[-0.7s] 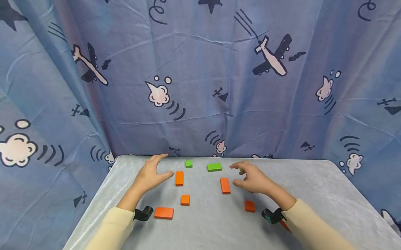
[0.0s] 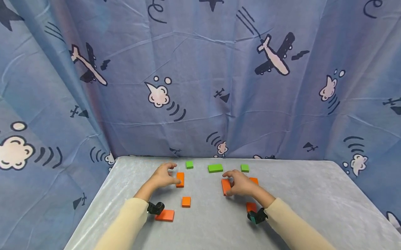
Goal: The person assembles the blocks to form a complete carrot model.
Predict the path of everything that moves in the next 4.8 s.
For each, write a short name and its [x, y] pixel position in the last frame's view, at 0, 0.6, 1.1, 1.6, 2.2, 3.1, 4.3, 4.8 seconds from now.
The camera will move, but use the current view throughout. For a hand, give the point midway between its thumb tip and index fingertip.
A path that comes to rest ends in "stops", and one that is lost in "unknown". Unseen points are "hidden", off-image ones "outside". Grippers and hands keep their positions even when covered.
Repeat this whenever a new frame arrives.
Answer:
orange rectangular block: [180, 180] [180, 180] [180, 180] [184, 180] [206, 183] [217, 186] stops
left hand: [186, 173] [188, 178] [188, 180] [192, 180] [214, 183] [224, 187] stops
right hand: [231, 185] [232, 188] [231, 187] [232, 186] [234, 186] [234, 187] [252, 183] [257, 185]

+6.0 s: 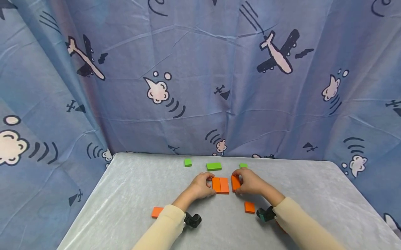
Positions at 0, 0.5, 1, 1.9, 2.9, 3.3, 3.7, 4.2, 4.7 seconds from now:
green rectangular block: [214, 167] [214, 167] [214, 167] [214, 167] [215, 166] [220, 172] stops
right hand: [241, 184] [237, 185] [237, 185] [223, 164] [224, 166] [229, 172] stops

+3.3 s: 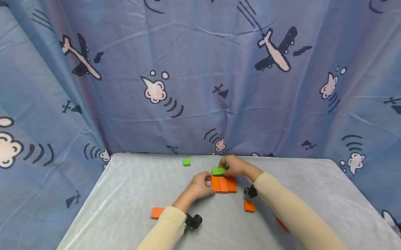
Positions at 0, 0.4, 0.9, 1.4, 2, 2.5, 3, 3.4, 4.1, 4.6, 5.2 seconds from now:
small green square block: [242, 165] [242, 165] [242, 165] [242, 165] [242, 165] [242, 165] [242, 166] [242, 166] [234, 166] [230, 167] [230, 167]
right hand: [228, 171] [230, 173] [230, 173] [231, 172] [240, 182] [240, 181] [247, 167] [248, 166] [240, 166] [237, 167] [237, 168]

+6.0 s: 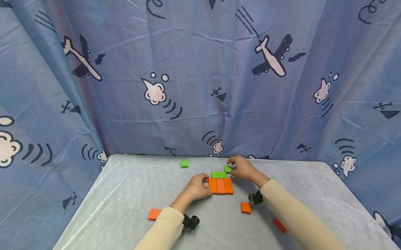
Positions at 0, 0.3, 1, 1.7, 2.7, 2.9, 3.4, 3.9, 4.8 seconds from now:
small green square block: [184, 164] [184, 164] [184, 164] [185, 163] [190, 164] [199, 165] [210, 168] stops
left hand: [218, 186] [218, 186] [213, 174] [192, 162] [196, 164] [205, 165] [216, 168] [215, 169] [209, 179]
right hand: [235, 169] [237, 178] [236, 186] stops

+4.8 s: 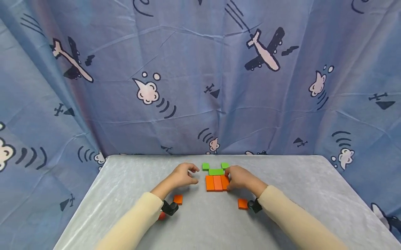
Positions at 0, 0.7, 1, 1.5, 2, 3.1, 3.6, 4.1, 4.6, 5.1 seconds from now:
small orange square block: [178, 199] [178, 199] [178, 199] [178, 200] [185, 199] [212, 197] stops
left hand: [206, 177] [191, 192] [186, 198] [185, 200] [191, 200] [218, 197] stops
right hand: [232, 183] [232, 183] [233, 183] [233, 183] [233, 183] [232, 182] [232, 182] [234, 182] [243, 201] [247, 204]

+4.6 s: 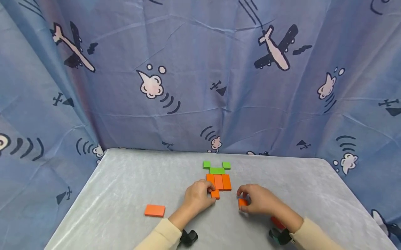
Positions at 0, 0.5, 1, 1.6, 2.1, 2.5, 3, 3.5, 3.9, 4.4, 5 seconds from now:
small orange square block: [242, 203] [243, 204] [242, 204] [227, 195] stops
left hand: [220, 195] [220, 195] [220, 195] [220, 194] [220, 194] [220, 194] [220, 194] [202, 197] [162, 206] [155, 210] [157, 210]
right hand: [246, 202] [249, 206] [249, 205] [234, 194] [230, 194] [230, 193] [230, 193] [234, 182] stops

